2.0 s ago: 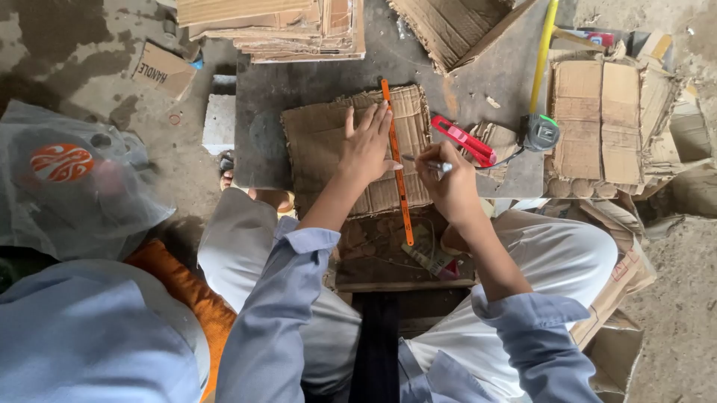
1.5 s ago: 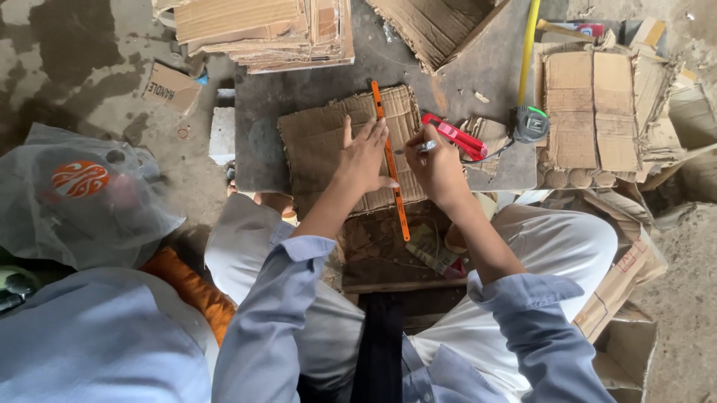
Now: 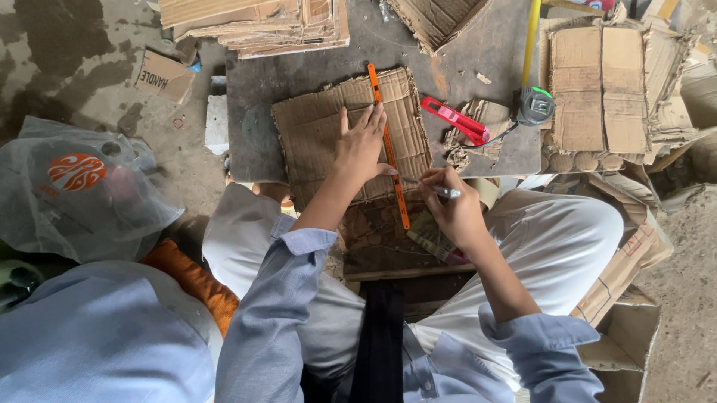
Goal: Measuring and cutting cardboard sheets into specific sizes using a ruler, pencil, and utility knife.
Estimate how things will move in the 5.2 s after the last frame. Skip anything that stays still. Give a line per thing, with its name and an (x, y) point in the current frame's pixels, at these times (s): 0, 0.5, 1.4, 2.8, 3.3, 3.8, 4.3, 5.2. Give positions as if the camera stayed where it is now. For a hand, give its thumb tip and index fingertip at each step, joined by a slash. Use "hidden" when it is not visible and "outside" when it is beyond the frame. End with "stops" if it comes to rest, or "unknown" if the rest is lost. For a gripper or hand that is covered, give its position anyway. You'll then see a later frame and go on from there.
brown corrugated cardboard sheet: (345, 141) (345, 141) (358, 145) (360, 163) (358, 158) stops
thin orange ruler: (389, 147) (388, 146) (448, 139) (389, 160) (409, 156) stops
silver marking pen: (435, 188) (438, 194) (468, 236) (429, 226) (448, 227) stops
left hand: (396, 175)/(383, 116) (395, 176)/(383, 115) (339, 109)/(325, 84) (372, 152)/(361, 132) (393, 142)/(389, 114) (393, 143)/(391, 113) stops
right hand: (421, 185)/(427, 184) (423, 190)/(428, 188) (453, 235)/(449, 233) (416, 229)/(415, 228) (435, 226)/(433, 225) stops

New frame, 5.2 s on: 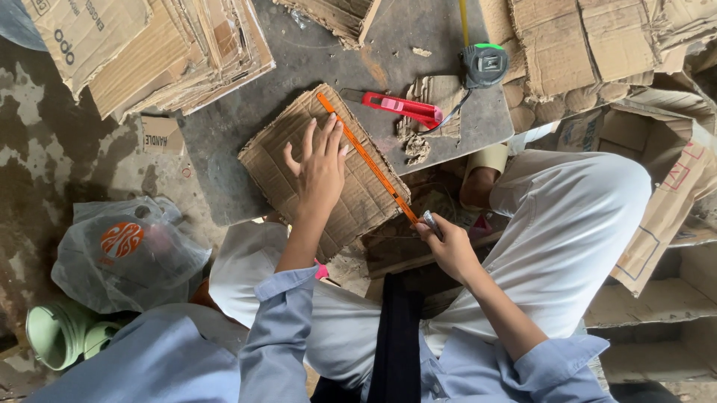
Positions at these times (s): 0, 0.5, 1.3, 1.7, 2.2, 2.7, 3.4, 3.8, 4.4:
silver marking pen: (430, 222) (430, 222) (453, 178) (366, 119) (374, 144) (388, 167) (422, 212) (454, 226) (441, 228)
left hand: (345, 149)/(341, 127) (351, 148)/(340, 127) (375, 168)/(340, 129) (378, 169)/(340, 127) (383, 172)/(343, 126) (385, 181)/(344, 125) (382, 181)/(343, 126) (357, 168)/(313, 117) (275, 222)/(274, 225)
right hand: (419, 226)/(417, 227) (420, 223)/(419, 227) (435, 164)/(429, 160) (356, 115)/(356, 109) (366, 143)/(370, 138) (378, 161)/(379, 159) (410, 205)/(412, 202) (447, 213)/(439, 205) (421, 216)/(420, 216)

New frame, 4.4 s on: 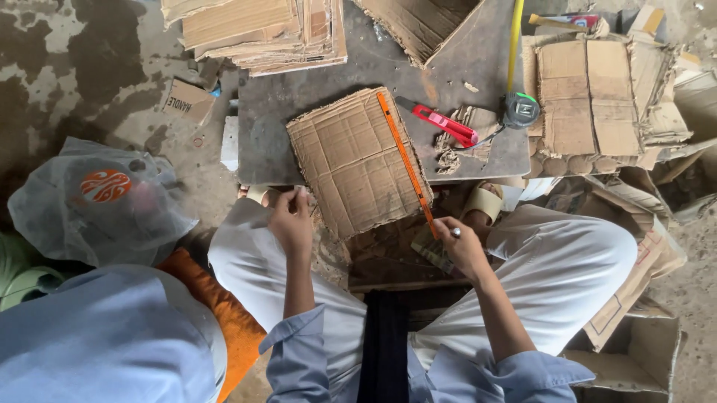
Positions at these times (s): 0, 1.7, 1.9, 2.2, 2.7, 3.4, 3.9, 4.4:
brown corrugated cardboard sheet: (358, 163) (358, 163) (358, 163) (358, 163) (358, 163) (346, 135) (334, 120) (334, 124)
thin orange ruler: (408, 166) (389, 49) stops
silver marking pen: (454, 232) (423, 81) (423, 81) (423, 81) (423, 81) hidden hidden hidden
red utility knife: (445, 125) (445, 125) (445, 125) (445, 125) (443, 119) (494, 175) (459, 147) (399, 114)
left hand: (304, 188)/(301, 191) (413, 180)/(405, 146) (390, 186)/(420, 161) (368, 184)/(332, 162) (311, 204)/(316, 210) (273, 129)/(274, 128) (270, 103)/(269, 106) (300, 101)/(296, 87)
right hand: (435, 221)/(432, 223) (426, 153)/(422, 123) (426, 171)/(412, 140) (429, 157)/(404, 142) (455, 135)/(461, 125) (487, 195)/(504, 184) (456, 163)/(454, 164) (400, 135)/(407, 120)

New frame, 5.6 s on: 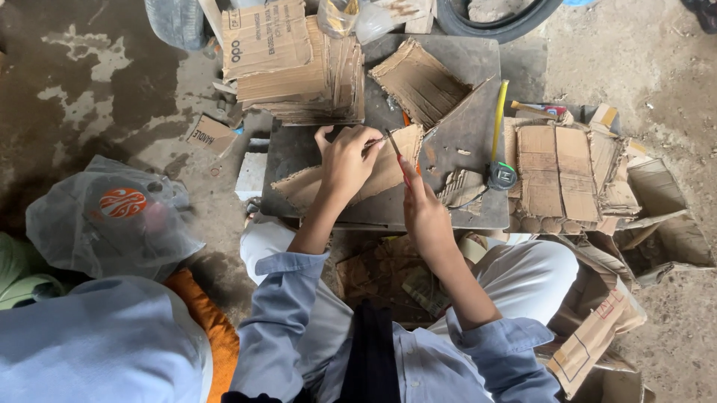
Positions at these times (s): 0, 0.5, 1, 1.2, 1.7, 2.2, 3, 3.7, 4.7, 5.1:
left hand: (378, 145)/(380, 141) (382, 148)/(384, 142) (381, 146)/(385, 140) (383, 151)/(388, 145) (381, 147)/(386, 142) (379, 145)/(385, 139) (376, 150)/(378, 143) (378, 149)/(378, 141) (374, 155)/(375, 147) (373, 161)/(377, 151)

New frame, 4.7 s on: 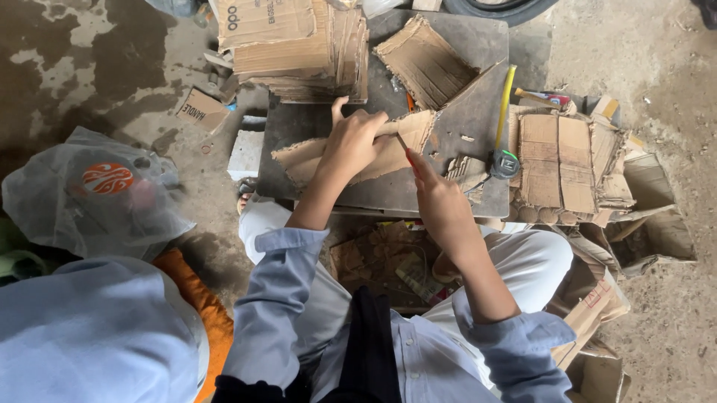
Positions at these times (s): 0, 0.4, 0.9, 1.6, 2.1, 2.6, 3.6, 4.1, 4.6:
red utility knife: (412, 160) (411, 155) (413, 164) (406, 149) (412, 161) (406, 157) (406, 165) (410, 177) (405, 168)
right hand: (421, 183)/(410, 150) (417, 174)/(405, 146) (420, 186)/(412, 153) (409, 166)/(401, 139) (419, 186)/(411, 156) (412, 174)/(402, 147) (407, 176)/(401, 158) (414, 195)/(408, 169) (405, 178)/(397, 159)

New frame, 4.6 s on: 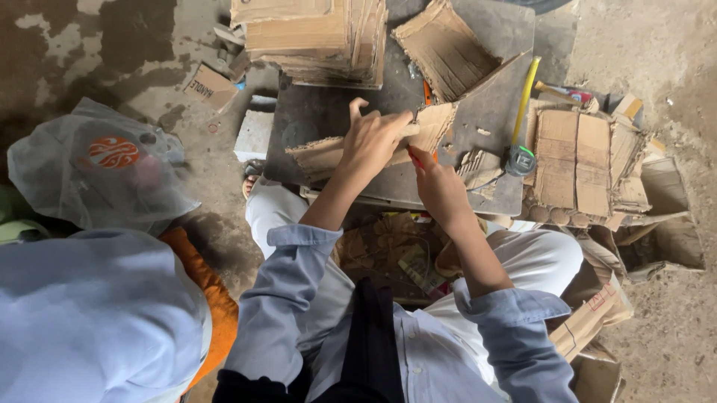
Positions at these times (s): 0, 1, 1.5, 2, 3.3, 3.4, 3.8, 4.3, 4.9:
brown corrugated cardboard sheet: (370, 146) (369, 142) (372, 144) (372, 151) (370, 148) (370, 146) (357, 148) (356, 157) (361, 139)
red utility knife: (417, 160) (415, 155) (422, 172) (418, 164) (411, 174) (410, 177) (412, 178) (410, 169) (442, 162)
narrow cardboard strip: hidden hidden hidden hidden hidden hidden (428, 123) (424, 115) (427, 80)
left hand: (395, 136)/(409, 121) (396, 133)/(405, 123) (395, 131)/(406, 120) (401, 146)/(411, 134) (400, 131)/(410, 122) (400, 132)/(408, 124) (401, 134)/(410, 120) (402, 143)/(413, 131) (368, 116)/(355, 90)
right hand: (417, 170)/(410, 150) (417, 165)/(412, 148) (422, 189)/(418, 163) (417, 174)/(414, 163) (415, 181)/(408, 164) (414, 194)/(409, 168) (412, 189)/(407, 167) (408, 173)/(406, 161) (437, 175)/(440, 153)

